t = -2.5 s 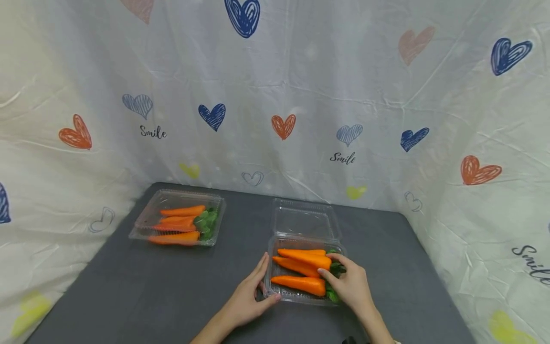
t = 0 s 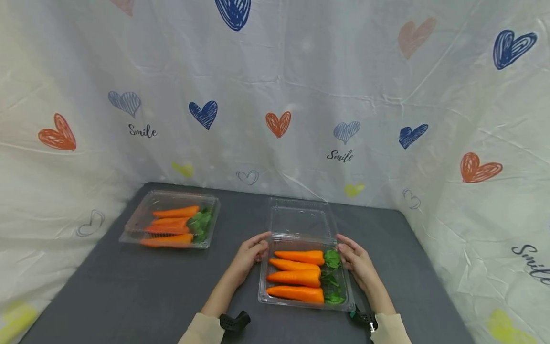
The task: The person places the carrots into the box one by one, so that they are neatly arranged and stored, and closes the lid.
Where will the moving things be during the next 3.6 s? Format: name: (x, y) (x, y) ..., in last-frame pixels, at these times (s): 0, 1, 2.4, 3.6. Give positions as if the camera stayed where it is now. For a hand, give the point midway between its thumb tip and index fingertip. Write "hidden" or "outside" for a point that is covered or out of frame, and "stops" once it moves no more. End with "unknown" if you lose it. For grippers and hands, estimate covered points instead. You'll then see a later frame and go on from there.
left hand: (267, 238) (267, 241) (268, 263) unknown
right hand: (337, 240) (340, 245) (349, 281) unknown

